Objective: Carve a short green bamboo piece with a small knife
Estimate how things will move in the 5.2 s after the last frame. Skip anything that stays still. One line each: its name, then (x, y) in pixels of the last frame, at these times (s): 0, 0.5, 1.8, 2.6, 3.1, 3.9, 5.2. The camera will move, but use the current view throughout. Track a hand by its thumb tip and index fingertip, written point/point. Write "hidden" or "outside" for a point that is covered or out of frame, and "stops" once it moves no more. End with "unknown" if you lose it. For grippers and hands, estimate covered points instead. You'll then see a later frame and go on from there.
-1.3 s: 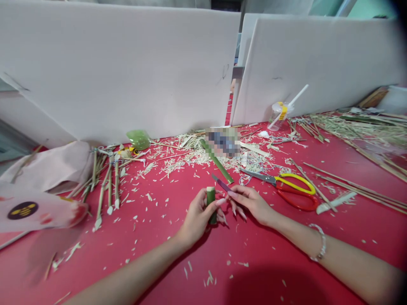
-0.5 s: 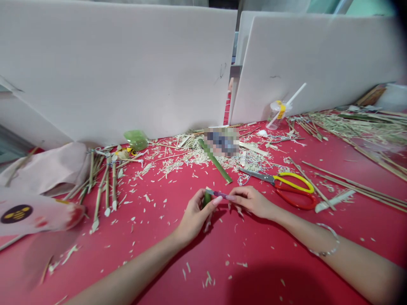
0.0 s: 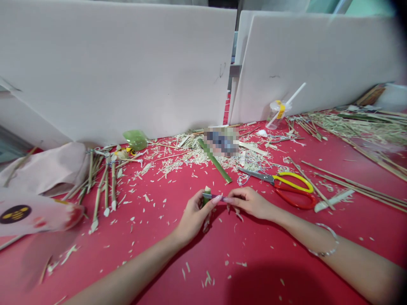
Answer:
left hand: (219, 195)/(213, 203) (219, 195)/(212, 205) (218, 195)/(210, 206) (215, 192)/(204, 207) (214, 195)/(208, 205) stops

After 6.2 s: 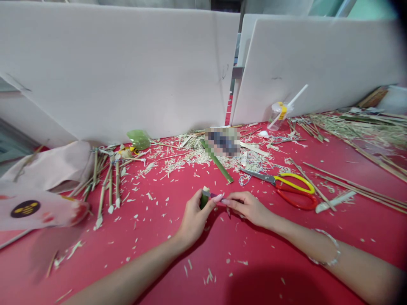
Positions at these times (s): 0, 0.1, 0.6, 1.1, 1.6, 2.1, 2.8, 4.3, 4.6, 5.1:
short green bamboo piece: (204, 199) (204, 199) (205, 200) (204, 199) (204, 200) (207, 201) (210, 203) stops
small knife with dark red handle: (223, 201) (223, 201) (223, 202) (222, 201) (222, 202) (225, 204) (227, 211) (228, 212) (231, 222) (232, 223)
left hand: (219, 194)/(209, 205) (219, 195)/(209, 205) (220, 197)/(210, 204) (218, 195)/(210, 205) (220, 194)/(209, 206) (222, 197)/(210, 205) (226, 203)/(217, 207) stops
right hand: (223, 200)/(229, 214) (222, 200)/(229, 215) (223, 201)/(231, 214) (222, 201)/(228, 213) (222, 201)/(231, 214) (221, 207)/(228, 220) (226, 213)/(230, 229) (220, 211)/(229, 227) (227, 200)/(231, 207) (216, 150)/(227, 136)

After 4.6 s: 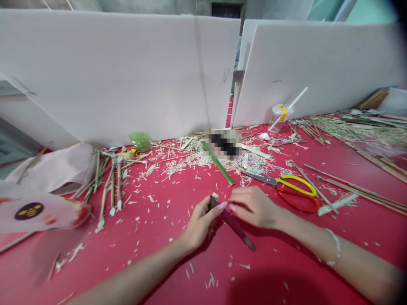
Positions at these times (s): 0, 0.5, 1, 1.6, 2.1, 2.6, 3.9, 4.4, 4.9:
right hand: (229, 202)/(233, 209) (217, 151)/(228, 138) (215, 150)/(222, 131) (234, 158)/(230, 147) (233, 160)/(228, 144) (235, 164)/(230, 149) unknown

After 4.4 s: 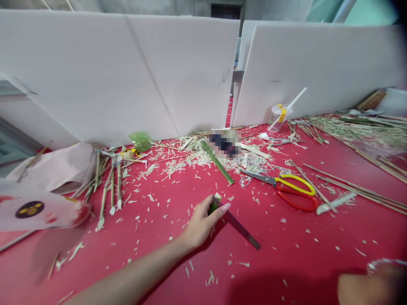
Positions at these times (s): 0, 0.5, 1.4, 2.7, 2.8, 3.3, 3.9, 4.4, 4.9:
small knife with dark red handle: (237, 225) (237, 224) (231, 211) (230, 206) stops
left hand: (229, 205)/(220, 213) (229, 205)/(219, 213) (225, 199)/(218, 206) stops

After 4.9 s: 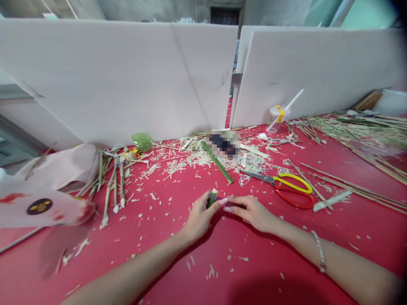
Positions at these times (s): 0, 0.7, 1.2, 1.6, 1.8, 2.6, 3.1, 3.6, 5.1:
right hand: (225, 209)/(215, 202) (225, 208)/(216, 199) (224, 210)/(214, 204) (225, 208)/(215, 201) (224, 207)/(216, 201) (225, 207)/(215, 198) (225, 207)/(215, 200) (232, 174)/(228, 172) (215, 151)/(222, 130)

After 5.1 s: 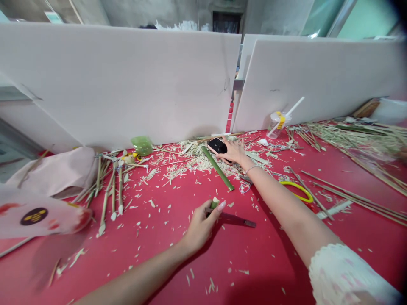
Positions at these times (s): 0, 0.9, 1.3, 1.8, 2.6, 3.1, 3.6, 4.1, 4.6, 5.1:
small knife with dark red handle: (232, 219) (232, 218) (232, 219) (231, 217) (229, 214) stops
right hand: (216, 156)/(223, 135) (216, 152)/(226, 135) (216, 156)/(225, 137) (214, 155)/(224, 136) (223, 217)/(226, 225) (226, 213)/(220, 215) (225, 213)/(226, 221) (226, 213)/(225, 219) (227, 214)/(229, 226) (226, 214)/(228, 225)

